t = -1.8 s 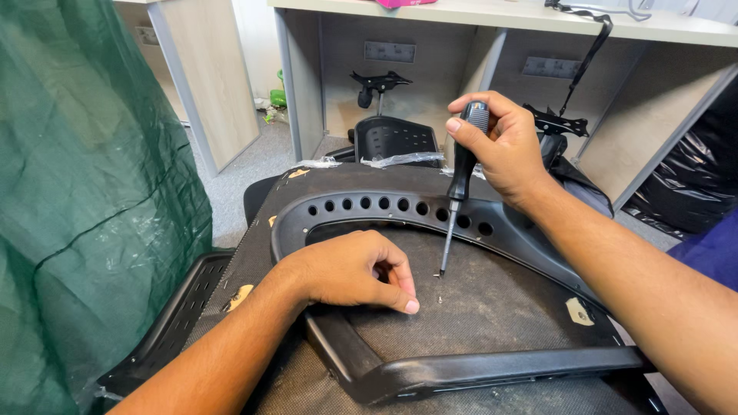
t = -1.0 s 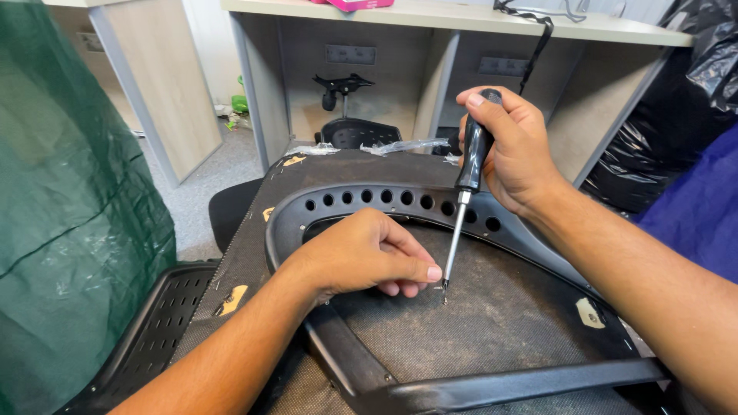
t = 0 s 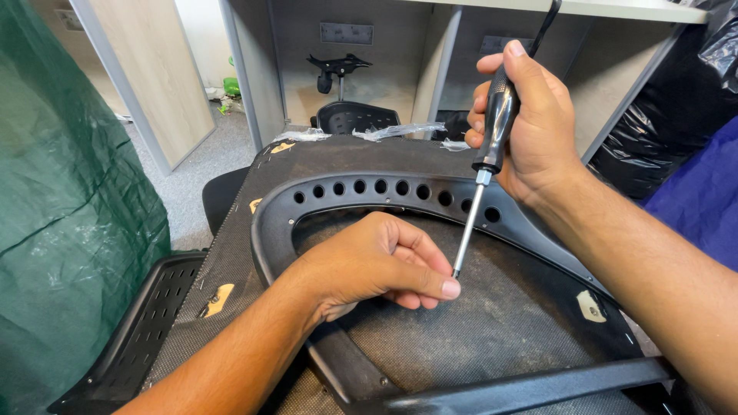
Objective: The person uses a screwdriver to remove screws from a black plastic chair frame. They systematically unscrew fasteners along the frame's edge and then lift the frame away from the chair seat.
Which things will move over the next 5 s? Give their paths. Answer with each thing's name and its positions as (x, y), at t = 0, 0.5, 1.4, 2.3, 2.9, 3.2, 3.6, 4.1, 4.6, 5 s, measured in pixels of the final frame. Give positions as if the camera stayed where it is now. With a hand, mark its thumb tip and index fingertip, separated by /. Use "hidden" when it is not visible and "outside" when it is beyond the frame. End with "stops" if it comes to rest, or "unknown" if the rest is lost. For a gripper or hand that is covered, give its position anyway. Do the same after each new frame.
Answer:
black-handled screwdriver: (487, 167) (487, 164) (490, 162) (467, 170) (429, 220) (427, 211) (420, 200) (421, 206) (419, 210) (419, 213)
black plastic armrest frame with holes: (454, 203) (454, 203) (454, 203) (454, 203) (400, 190) (401, 194) (406, 182) stops
small silver screw: (453, 280) (451, 282) (446, 279) (439, 296) (387, 373) (381, 366) (376, 326) stops
left hand: (449, 287)/(446, 279) (453, 293)/(448, 292) (445, 287)/(443, 290) (412, 339)/(421, 306) (353, 402)/(381, 366) (326, 402)/(368, 356) (328, 377)/(367, 325) (334, 378)/(366, 328) stops
right hand: (517, 46)/(486, 67) (516, 46)/(488, 68) (531, 40)/(498, 61) (499, 62)/(470, 44) (465, 111)/(438, 87) (467, 103)/(446, 92) (457, 116)/(446, 92) (453, 120)/(444, 86) (446, 128)/(439, 89) (450, 133)/(440, 91)

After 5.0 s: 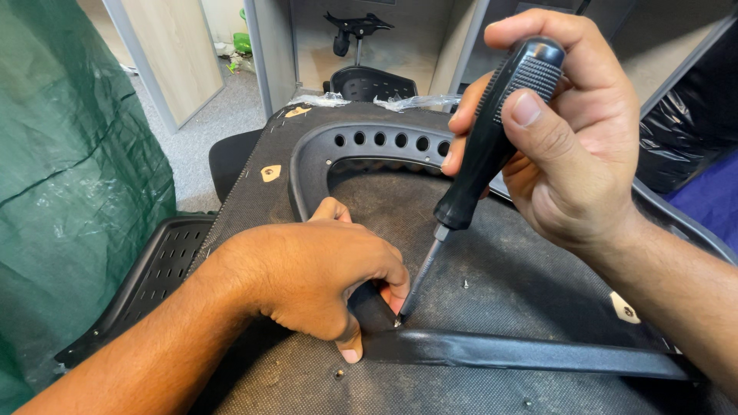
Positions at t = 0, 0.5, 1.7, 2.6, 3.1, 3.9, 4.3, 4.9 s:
black-handled screwdriver: (462, 198) (449, 193) (457, 203) (439, 194) (450, 192) (462, 186) (465, 199) (457, 193)
black plastic armrest frame with holes: (447, 157) (439, 152) (449, 156) (465, 167) (462, 157) (437, 146) (428, 150) (445, 156)
small silver screw: (397, 323) (397, 322) (397, 326) (396, 319) (404, 307) (399, 293) (398, 304) (399, 318)
left hand: (349, 371)/(387, 319) (354, 374)/(392, 319) (344, 370)/(384, 324) (332, 362)/(355, 319) (335, 369)/(362, 313) (344, 381)/(367, 309) (344, 382)/(362, 313) (349, 373)/(368, 304)
right hand: (519, 104)/(506, 50) (504, 105)/(493, 16) (474, 122)/(477, 59) (469, 117)/(440, 51) (483, 108)/(455, 33) (558, 116)/(493, 20) (537, 149)/(506, 49) (501, 119)/(494, 56)

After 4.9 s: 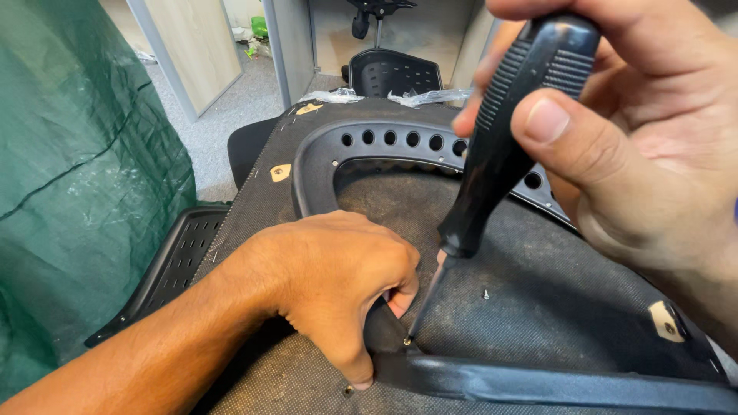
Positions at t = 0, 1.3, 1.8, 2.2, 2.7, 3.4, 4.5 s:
black-handled screwdriver: (479, 202) (477, 179) (489, 189) (486, 190) (483, 196) (482, 184) (489, 200)
black plastic armrest frame with holes: (467, 153) (499, 161) (520, 171) (479, 152) stops
left hand: (356, 384)/(378, 310) (353, 343)/(384, 286) (353, 342)/(386, 283) (352, 342)/(380, 285) (353, 344)/(380, 288) (355, 346)/(382, 286) (355, 370)/(381, 296)
right hand: (536, 117)/(530, 38) (539, 68)/(515, 21) (596, 71)/(542, 26) (529, 81)/(527, 35) (546, 112)/(538, 42) (520, 111)/(521, 16) (521, 144)/(541, 1)

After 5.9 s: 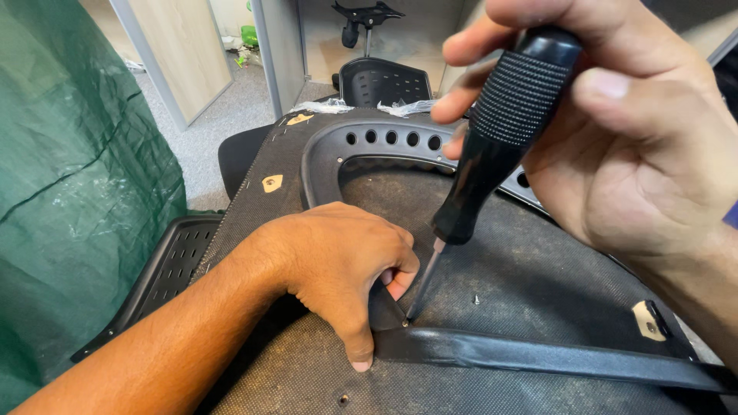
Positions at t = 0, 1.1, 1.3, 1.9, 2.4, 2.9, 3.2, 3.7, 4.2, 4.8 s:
black-handled screwdriver: (473, 194) (471, 196) (469, 194) (468, 191) (466, 192) (466, 186) (458, 193) (444, 182) stops
black plastic armrest frame with holes: (461, 154) (466, 152) (456, 148) (450, 145) stops
left hand: (353, 368)/(374, 299) (353, 370)/(376, 299) (356, 369)/(377, 297) (470, 245)/(471, 208) (441, 207)/(484, 220) (465, 215)/(486, 186) (442, 203)/(495, 203) (477, 213)/(459, 197) (494, 215)/(459, 236) (497, 231)/(447, 224)
right hand: (577, 83)/(520, 32) (551, 75)/(513, 12) (548, 93)/(519, 3) (479, 120)/(507, 34) (497, 127)/outside (510, 99)/(498, 25) (507, 107)/(493, 19) (477, 105)/(470, 11) (461, 146)/(467, 14) (503, 130)/(478, 0)

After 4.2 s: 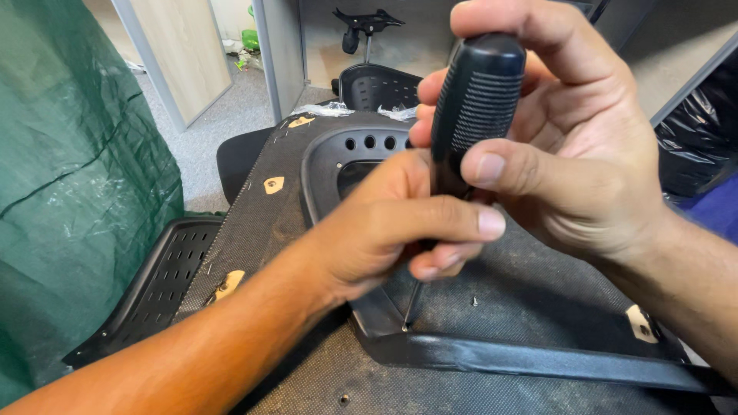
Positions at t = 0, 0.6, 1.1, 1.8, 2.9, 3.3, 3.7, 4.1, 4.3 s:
black-handled screwdriver: (450, 190) (448, 191) (470, 194) (444, 185) (455, 189) (452, 189) (462, 193) (439, 188) (434, 181)
small silver screw: (405, 329) (420, 321) (438, 314) (414, 325) (408, 328) (410, 330) (414, 331) hidden hidden
left hand: (498, 219)/(463, 238) (501, 234)/(452, 226) (530, 248)/(498, 226) (481, 236)/(458, 199) (516, 215)/(483, 193) (488, 239)/(430, 220) (492, 218)/(478, 220) (497, 217)/(480, 222) (479, 218)/(417, 198)
right hand: (469, 152)/(477, 26) (510, 138)/(487, 14) (517, 173)/(511, 48) (510, 109)/(485, 29) (549, 116)/(514, 18) (526, 125)/(500, 16) (485, 140)/(508, 41) (451, 146)/(475, 49) (492, 112)/(440, 35)

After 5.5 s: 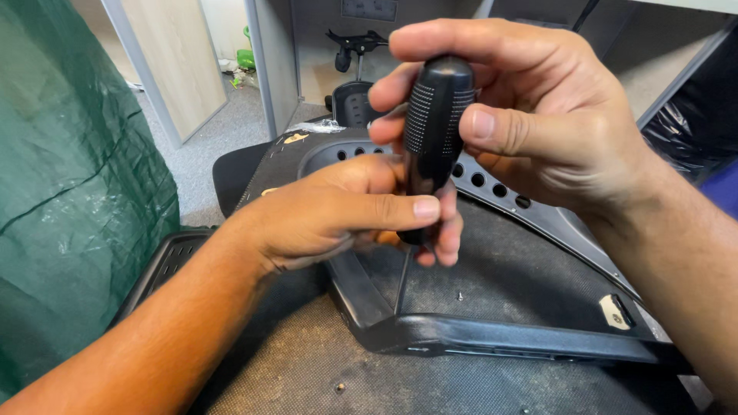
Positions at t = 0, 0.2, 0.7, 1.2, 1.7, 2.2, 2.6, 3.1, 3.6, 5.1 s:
black-handled screwdriver: (423, 190) (432, 195) (442, 202) (433, 193) (445, 201) (460, 208) (436, 202) (441, 209) (459, 217) (432, 205)
black plastic armrest frame with holes: (467, 176) (467, 176) (467, 176) (462, 179) (471, 188) (473, 188) (476, 188) (485, 183) (434, 163) (473, 189)
left hand: (432, 205)/(449, 217) (429, 229)/(449, 201) (380, 321)/(405, 281) (356, 374)/(383, 323) (360, 371)/(366, 341) (382, 365)/(343, 335) (429, 292)/(392, 348) (462, 332)/(384, 334) (460, 341)/(360, 331) (457, 357)/(422, 339)
right hand: (467, 115)/(419, 46) (464, 137)/(442, 52) (459, 120)/(456, 66) (480, 120)/(455, 59) (483, 151)/(448, 54) (549, 119)/(467, 72) (483, 106)/(420, 57) (472, 143)/(434, 84) (451, 146)/(456, 82) (476, 118)/(433, 60)

